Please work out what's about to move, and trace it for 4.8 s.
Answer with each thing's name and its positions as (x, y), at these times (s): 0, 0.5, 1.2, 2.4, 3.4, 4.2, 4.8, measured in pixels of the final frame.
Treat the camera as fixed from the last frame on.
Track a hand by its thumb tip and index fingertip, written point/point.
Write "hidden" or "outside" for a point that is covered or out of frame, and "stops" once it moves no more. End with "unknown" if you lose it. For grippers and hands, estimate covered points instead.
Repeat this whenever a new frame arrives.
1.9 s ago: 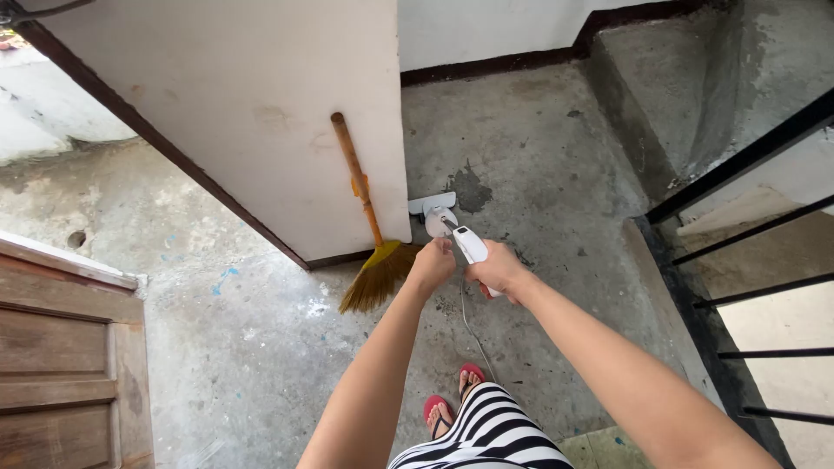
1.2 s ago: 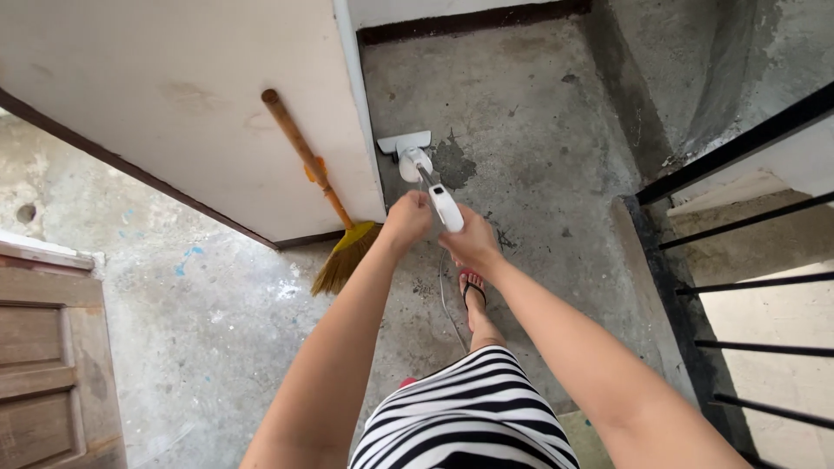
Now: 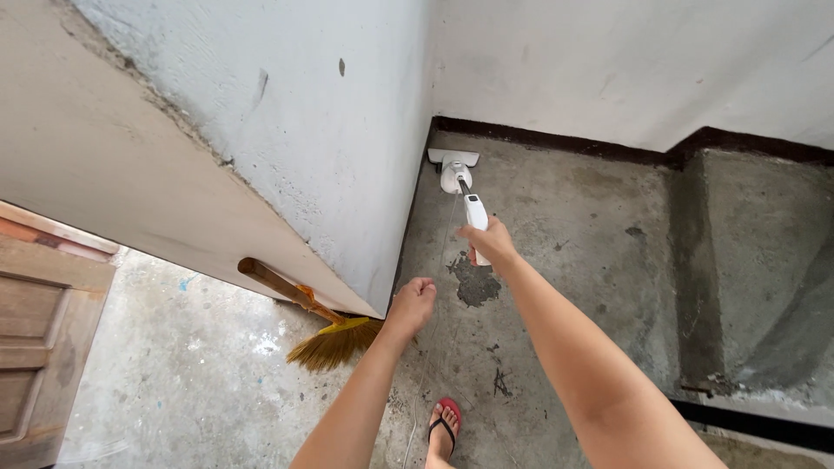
white corded stick vacuum cleaner: (463, 185) (452, 255) (476, 308) (547, 214) (595, 419) (645, 259) (656, 330)
left hand: (432, 285)/(429, 281) (467, 293)/(478, 307) (516, 337)/(520, 347) (524, 296)/(518, 294) (658, 456)/(658, 465) (592, 350)/(578, 340) (644, 382)/(628, 374)
right hand: (461, 231)/(470, 230) (470, 312)/(481, 300) (495, 358)/(510, 337) (562, 274)/(566, 260) outside/(636, 454) (668, 324)/(660, 293) (685, 392)/(679, 382)

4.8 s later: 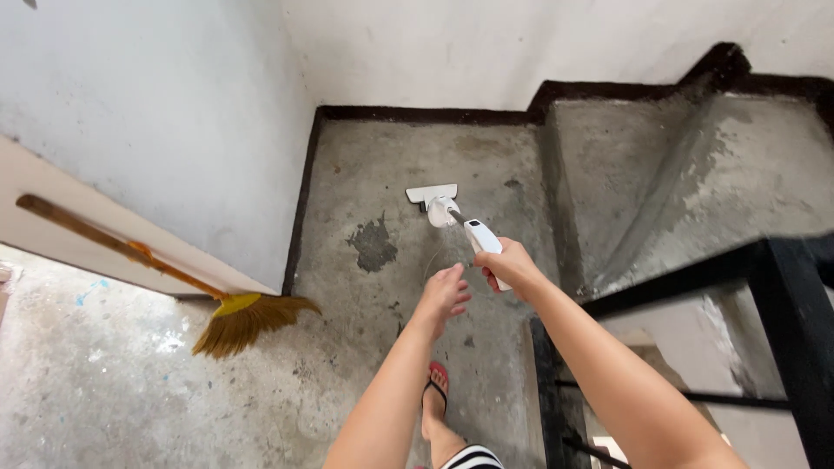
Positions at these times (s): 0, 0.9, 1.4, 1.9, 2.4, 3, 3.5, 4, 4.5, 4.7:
white corded stick vacuum cleaner: (452, 215) (531, 282) (556, 211) (538, 220) (469, 296) (452, 270) (453, 222) (456, 208) (474, 204) (465, 214)
left hand: (459, 266)/(459, 270) (578, 304)/(579, 310) (550, 281)/(547, 285) (516, 288)/(516, 290) (423, 336)/(427, 334) (416, 245)/(424, 262) (443, 230)/(445, 236) (443, 203)/(446, 213) (423, 198)/(423, 215) (417, 204)/(415, 228)
right hand: (478, 260)/(479, 257) (564, 330)/(564, 310) (591, 269)/(596, 242) (579, 283)/(578, 263) (442, 339)/(446, 345) (419, 250)/(412, 251) (433, 223)/(421, 230) (438, 203)/(431, 206) (464, 202)/(457, 203) (428, 216)/(426, 220)

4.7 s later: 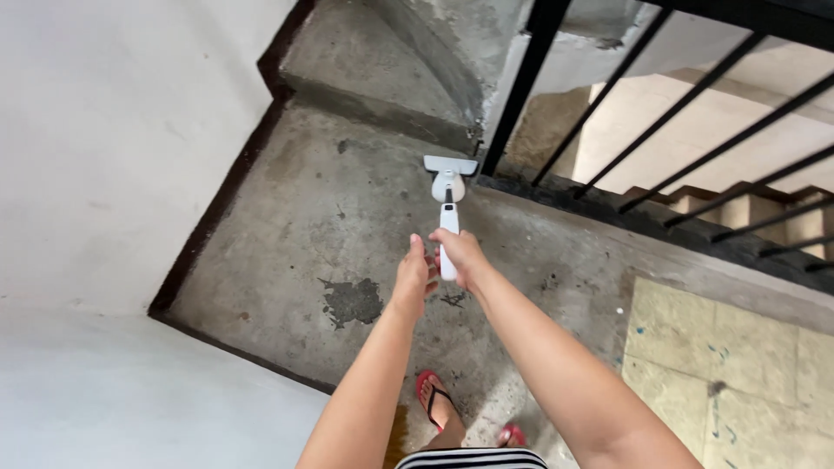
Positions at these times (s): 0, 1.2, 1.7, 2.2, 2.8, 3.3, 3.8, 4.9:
white corded stick vacuum cleaner: (448, 195) (545, 410) (547, 303) (553, 296) outside outside (614, 331) outside
left hand: (417, 241)/(433, 254) (593, 447)/(593, 466) (542, 351)/(547, 364) (537, 336)/(537, 347) outside outside (595, 400)/(583, 390) outside
right hand: (434, 234)/(435, 238) (568, 468)/outside (552, 362)/(550, 358) (561, 354)/(559, 349) outside outside (627, 408)/(627, 383) outside

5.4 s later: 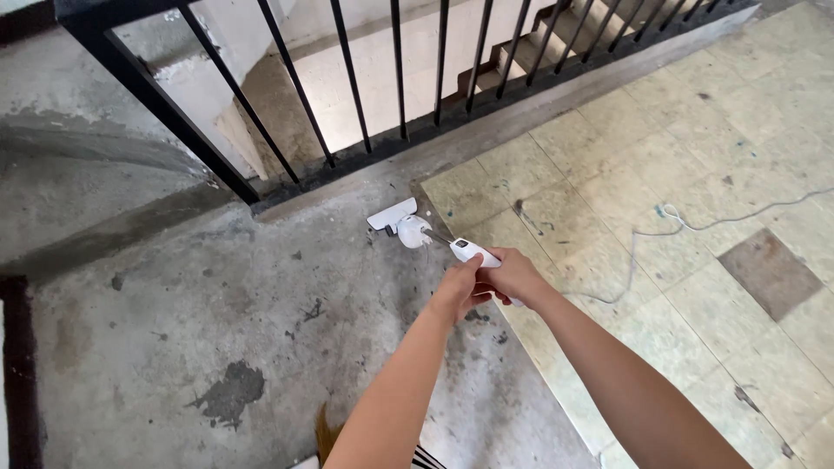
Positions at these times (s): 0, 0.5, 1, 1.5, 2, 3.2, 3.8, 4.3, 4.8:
white corded stick vacuum cleaner: (426, 233) (401, 175) (405, 154) (382, 143) (322, 165) (299, 106) (269, 117) (221, 135) (278, 98)
left hand: (477, 257)/(493, 271) (433, 202)/(439, 213) (477, 158)/(485, 174) (418, 180)/(424, 192) (331, 215)/(327, 227) (275, 142)/(276, 151) (251, 148)/(256, 166) (226, 179)/(227, 189) (261, 138)/(265, 150)
right hand: (475, 271)/(474, 261) (448, 211)/(447, 208) (464, 164)/(460, 166) (386, 176)/(391, 178) (277, 209)/(296, 204) (244, 124)/(261, 126) (211, 135)/(232, 138) (155, 150)/(177, 154) (221, 120)/(241, 120)

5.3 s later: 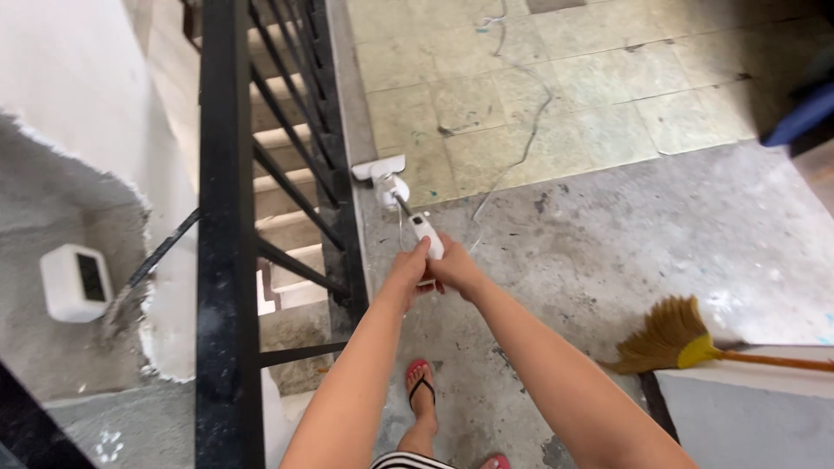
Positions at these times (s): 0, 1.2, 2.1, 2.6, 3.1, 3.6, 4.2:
white corded stick vacuum cleaner: (399, 199) (471, 243) (698, 186) (699, 142) (672, 33) outside outside
left hand: (427, 237)/(438, 259) (518, 250)/(516, 261) (727, 222)/(703, 238) (721, 184)/(710, 202) (653, 92)/(642, 104) (624, 26)/(610, 39) outside/(639, 8)
right hand: (420, 258)/(426, 239) (525, 300)/(522, 287) (727, 255)/(726, 234) (745, 210)/(746, 190) (735, 74)/(727, 59) outside outside

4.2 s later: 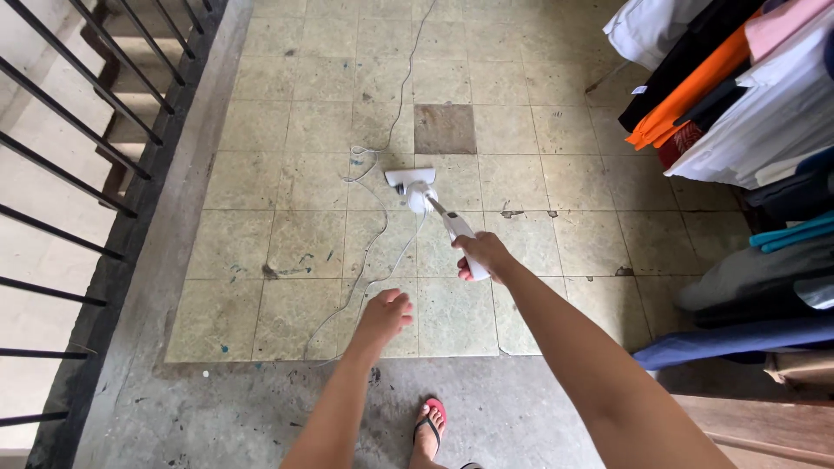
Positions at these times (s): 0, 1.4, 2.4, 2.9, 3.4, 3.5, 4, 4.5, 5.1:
white corded stick vacuum cleaner: (431, 202) (543, 265) (634, 356) outside (669, 365) (662, 337) (620, 242) (671, 367) (737, 426)
left hand: (403, 295)/(398, 293) (530, 298)/(523, 302) (637, 365)/(611, 363) outside (627, 360)/(615, 363) (625, 345)/(609, 349) (595, 342)/(576, 343) (718, 410)/(706, 426) outside
right hand: (456, 246)/(462, 245) (574, 302)/(566, 293) (700, 405)/(678, 353) outside (708, 399)/(710, 364) (698, 362)/(699, 331) (638, 282)/(643, 270) (689, 418)/(684, 424) outside/(751, 457)

